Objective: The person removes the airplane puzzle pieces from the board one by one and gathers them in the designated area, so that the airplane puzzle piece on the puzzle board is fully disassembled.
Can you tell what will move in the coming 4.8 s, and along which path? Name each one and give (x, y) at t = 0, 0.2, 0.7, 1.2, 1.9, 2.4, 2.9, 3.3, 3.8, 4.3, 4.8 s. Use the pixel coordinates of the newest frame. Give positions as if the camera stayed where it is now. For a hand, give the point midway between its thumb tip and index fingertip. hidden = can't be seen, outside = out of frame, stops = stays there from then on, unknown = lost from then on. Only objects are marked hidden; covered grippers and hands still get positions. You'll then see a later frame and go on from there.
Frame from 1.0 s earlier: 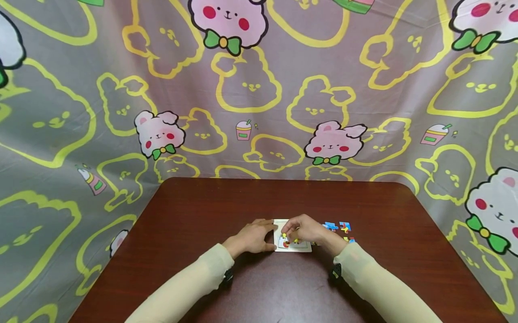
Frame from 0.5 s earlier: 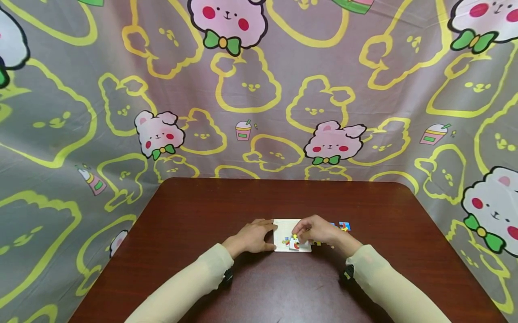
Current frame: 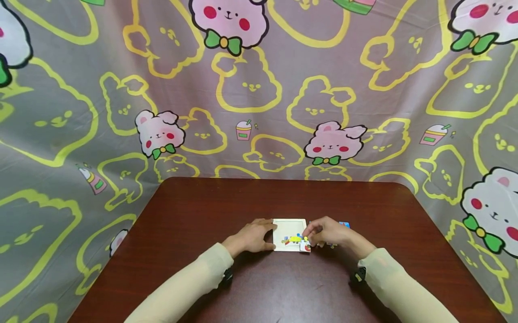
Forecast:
white and red corner puzzle piece: (305, 246) (309, 248) (316, 252) stops
right hand: (307, 241) (312, 244) (318, 248) (319, 249) (309, 241) (296, 235) (293, 238) stops

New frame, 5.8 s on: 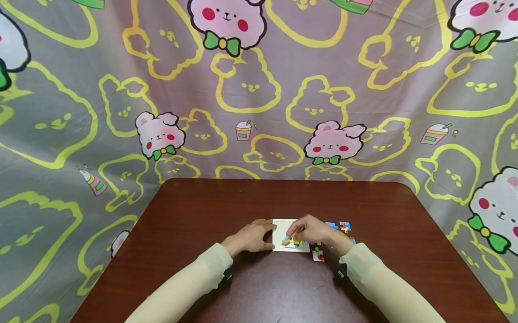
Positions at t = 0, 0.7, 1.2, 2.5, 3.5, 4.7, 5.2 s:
yellow, white and orange edge puzzle piece: (290, 241) (300, 244) (313, 245) (333, 254) stops
right hand: (291, 239) (302, 239) (314, 241) (334, 251) (327, 243) (303, 240) (302, 241)

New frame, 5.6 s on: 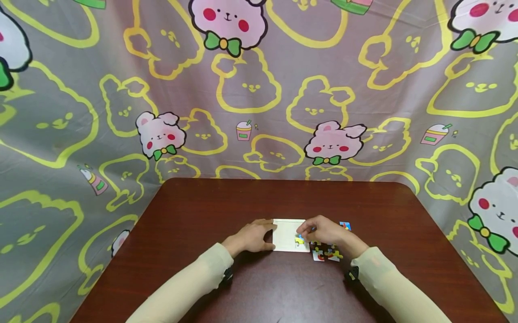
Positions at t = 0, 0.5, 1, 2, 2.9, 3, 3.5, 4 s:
yellow, blue and white corner puzzle piece: (299, 240) (299, 241) (300, 240) (321, 242) (343, 249) (345, 251) (351, 252) (352, 254)
right hand: (300, 238) (300, 238) (301, 239) (321, 236) (342, 244) (344, 245) (351, 247) (353, 249)

